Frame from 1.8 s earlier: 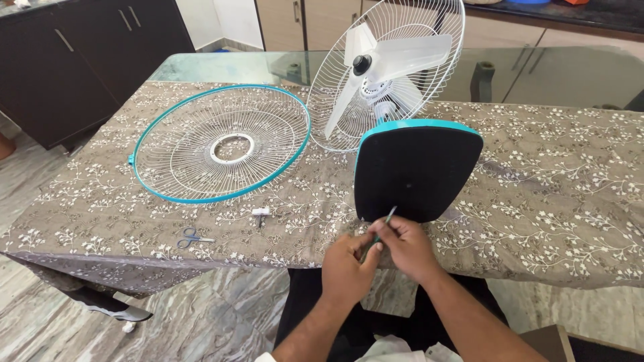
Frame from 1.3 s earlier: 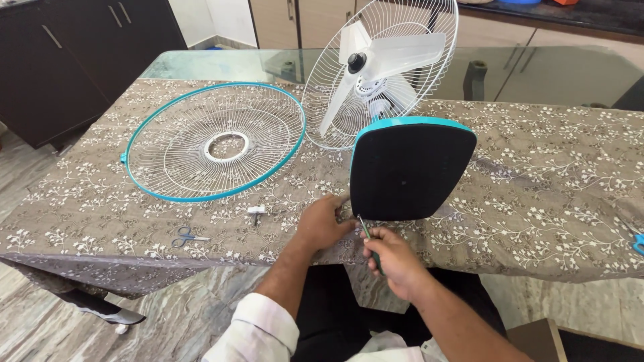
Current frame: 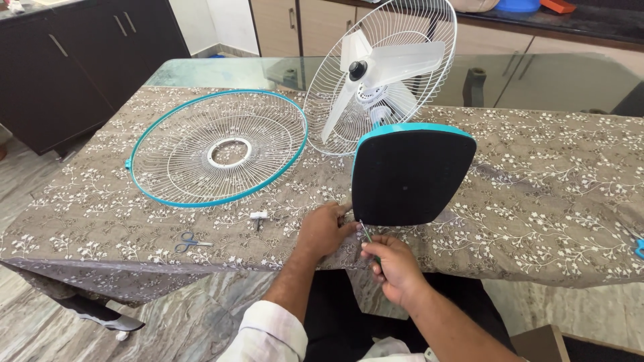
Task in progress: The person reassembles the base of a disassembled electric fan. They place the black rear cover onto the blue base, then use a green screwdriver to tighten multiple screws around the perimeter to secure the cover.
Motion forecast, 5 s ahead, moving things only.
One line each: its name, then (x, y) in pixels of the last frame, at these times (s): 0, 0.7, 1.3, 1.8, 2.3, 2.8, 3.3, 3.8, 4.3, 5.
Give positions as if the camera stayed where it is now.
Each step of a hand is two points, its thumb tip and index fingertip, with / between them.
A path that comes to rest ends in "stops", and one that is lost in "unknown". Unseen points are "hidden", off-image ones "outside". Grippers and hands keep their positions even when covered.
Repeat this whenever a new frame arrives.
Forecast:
left hand: (360, 227)/(351, 206) (358, 225)/(352, 204) (357, 224)/(353, 204) (358, 224)/(353, 204) (358, 225)/(352, 205) (357, 227)/(350, 206) (357, 224)/(352, 204) (358, 222)/(348, 213) (357, 224)/(352, 210) (331, 208)/(339, 189)

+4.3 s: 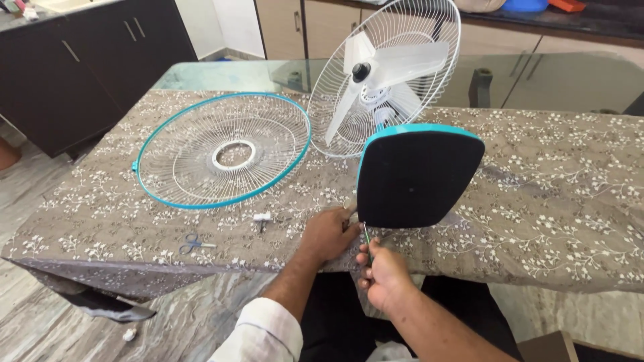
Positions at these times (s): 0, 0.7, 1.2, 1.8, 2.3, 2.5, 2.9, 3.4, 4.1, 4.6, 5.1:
green screwdriver: (368, 247) (373, 247) (406, 222) (433, 226) (497, 178) (502, 165) (498, 155) (505, 149) (493, 148) (492, 151) (468, 218)
small silver screw: hidden hidden hidden hidden (473, 164) (477, 154) (476, 146) hidden hidden (478, 148) (473, 149)
left hand: (361, 225)/(356, 211) (334, 209)/(342, 190) (370, 216)/(368, 216) (410, 218)/(406, 228) (372, 194)/(336, 177) (377, 195)/(342, 169) (383, 227)/(349, 173) (375, 223)/(362, 189) (364, 222)/(365, 188) (360, 222)/(359, 198) (363, 224)/(357, 195)
right hand: (374, 240)/(363, 249) (363, 237)/(367, 253) (390, 227)/(381, 220) (409, 226)/(405, 225) (472, 169)/(468, 173) (475, 158)/(472, 163) (475, 150)/(474, 152) (479, 147)/(489, 136) (479, 144)/(470, 140) (475, 149)/(470, 144) (453, 211)/(454, 228)

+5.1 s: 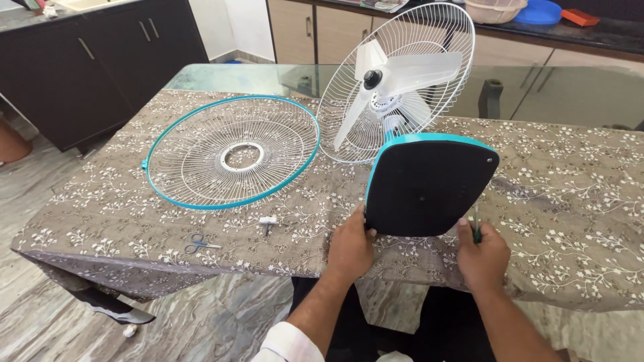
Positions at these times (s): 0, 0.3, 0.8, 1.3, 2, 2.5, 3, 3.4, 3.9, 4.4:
green screwdriver: (476, 227) (482, 227) (479, 225) (480, 226) (477, 224) (477, 223) (452, 242) (476, 246) (514, 252) (514, 252)
left hand: (370, 228)/(366, 199) (359, 229)/(354, 208) (288, 226)/(290, 221) (286, 222)/(289, 214) (284, 210)/(282, 212) (285, 225)/(287, 218) (369, 234)/(366, 233) (413, 253)/(406, 247) (420, 262)/(414, 258) (418, 264)/(408, 258)
right hand: (461, 220)/(462, 236) (465, 223)/(463, 236) (463, 221)/(461, 239) (464, 221)/(465, 244) (462, 221)/(462, 243) (462, 219)/(463, 242) (436, 240)/(438, 255) (472, 235)/(487, 213) (443, 262)/(447, 251) (423, 274)/(429, 267)

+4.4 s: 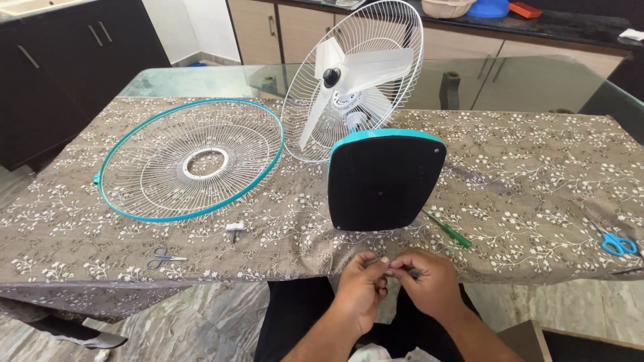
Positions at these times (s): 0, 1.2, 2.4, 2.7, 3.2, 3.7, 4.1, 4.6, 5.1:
small silver screw: (388, 267) (407, 226) (406, 227) (406, 227) (407, 228) hidden hidden hidden hidden
small silver screw: hidden (329, 222) (315, 215) (311, 188) (335, 166) (334, 165) (333, 165) (331, 164) (339, 161)
left hand: (385, 260)/(376, 256) (331, 220)/(320, 200) (320, 211)/(319, 208) (320, 183)/(318, 180) (346, 162)/(336, 159) (349, 155)/(326, 152) (350, 152)/(344, 145) (343, 158)/(335, 148) (345, 194)/(330, 179)
right hand: (390, 270)/(395, 263) (407, 232)/(409, 231) (406, 233)/(406, 209) (405, 228)/(403, 208) (405, 230)/(405, 211) (405, 230)/(407, 214) (407, 228)/(405, 207) stops

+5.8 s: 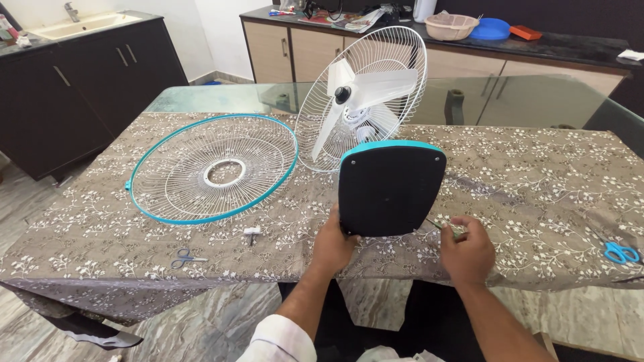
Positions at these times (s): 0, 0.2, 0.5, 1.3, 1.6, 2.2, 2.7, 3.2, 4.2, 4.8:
green screwdriver: (449, 232) (451, 234) (471, 237) (362, 254) (364, 254) (359, 252) (357, 255) (359, 257) (358, 252) (360, 242)
left hand: (357, 238)/(341, 200) (354, 236)/(342, 200) (351, 236)/(345, 195) (346, 235)/(348, 207) stops
right hand: (446, 229)/(454, 223) (451, 242)/(465, 232) (467, 238)/(478, 237) (360, 258)/(365, 249) (361, 258)/(367, 250) (361, 254)/(355, 260) (354, 252)/(358, 258) (366, 250)/(353, 261) (364, 247)/(355, 257) (361, 246)/(364, 244)

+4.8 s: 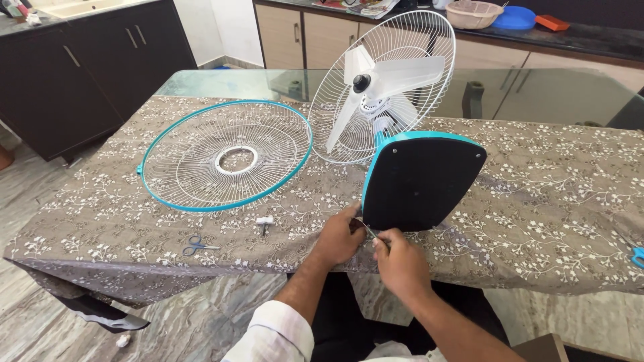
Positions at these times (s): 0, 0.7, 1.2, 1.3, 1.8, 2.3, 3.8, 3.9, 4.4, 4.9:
green screwdriver: (375, 236) (458, 225) (456, 216) (455, 216) (454, 215) (453, 215) (459, 212) (471, 215) (451, 248) (450, 248)
left hand: (362, 230)/(362, 203) (371, 234)/(357, 234) (366, 228)/(357, 230) (365, 229)/(356, 231) (362, 228)/(356, 233) (363, 232)/(355, 231) (365, 227)/(356, 193) (368, 223)/(357, 189) (363, 221)/(354, 197) (363, 221)/(355, 199)
right hand: (375, 240)/(378, 238) (432, 218)/(447, 226) (426, 218)/(443, 220) (427, 217)/(441, 217) (426, 218)/(443, 221) (426, 219)/(443, 221) (441, 216)/(447, 216) (458, 214)/(455, 221) (445, 252)/(448, 245) (445, 252)/(447, 251)

